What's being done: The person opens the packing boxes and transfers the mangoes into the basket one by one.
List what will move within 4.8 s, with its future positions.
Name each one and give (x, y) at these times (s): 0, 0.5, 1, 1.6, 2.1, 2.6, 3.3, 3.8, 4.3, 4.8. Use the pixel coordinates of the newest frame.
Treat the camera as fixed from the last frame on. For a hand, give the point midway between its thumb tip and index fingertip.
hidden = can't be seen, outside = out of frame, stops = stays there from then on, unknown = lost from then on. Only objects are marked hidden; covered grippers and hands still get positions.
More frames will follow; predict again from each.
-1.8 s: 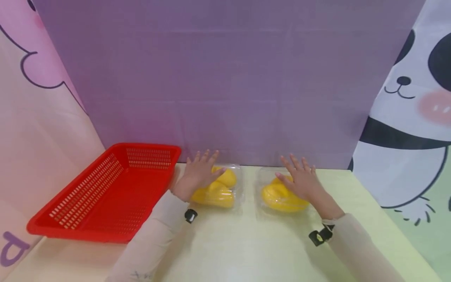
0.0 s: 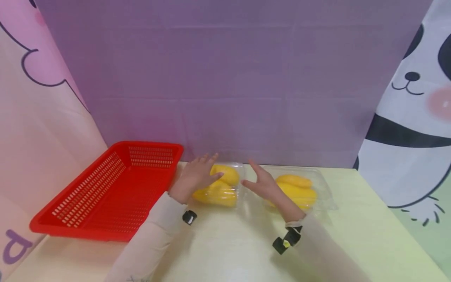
left hand: (221, 165) (222, 169) (222, 174) (223, 179) (223, 182) (221, 189) (221, 186) (222, 186) (221, 184) (225, 183)
right hand: (247, 171) (246, 177) (244, 186) (245, 191) stops

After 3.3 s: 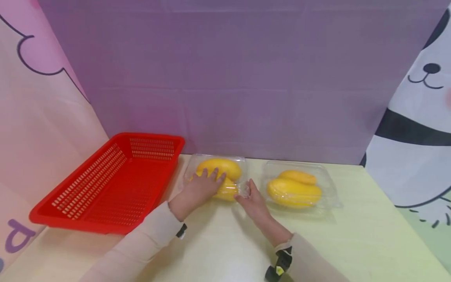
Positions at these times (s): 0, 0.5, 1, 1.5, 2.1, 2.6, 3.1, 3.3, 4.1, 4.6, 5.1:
left hand: (222, 181) (223, 182) (222, 179) (226, 179) (224, 180) (219, 182) (214, 183) (213, 182) (214, 184) (221, 183) (237, 186)

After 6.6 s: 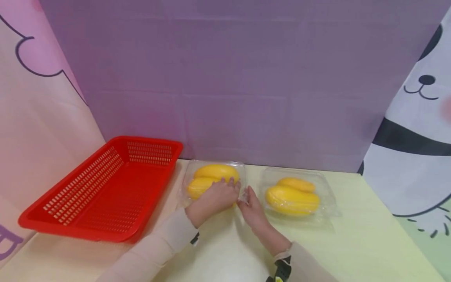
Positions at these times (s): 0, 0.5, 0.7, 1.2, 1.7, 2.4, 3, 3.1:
left hand: (238, 188) (237, 188) (237, 188) (237, 186) (236, 183) (235, 166) (239, 153) (241, 150)

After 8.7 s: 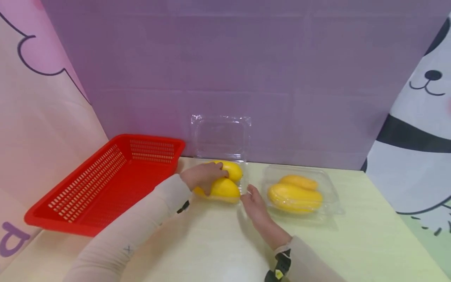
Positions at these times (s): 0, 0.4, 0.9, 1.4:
large yellow mango: (216, 189) (215, 185) (216, 181) (212, 177)
left hand: (220, 188) (220, 184) (219, 180) (216, 176)

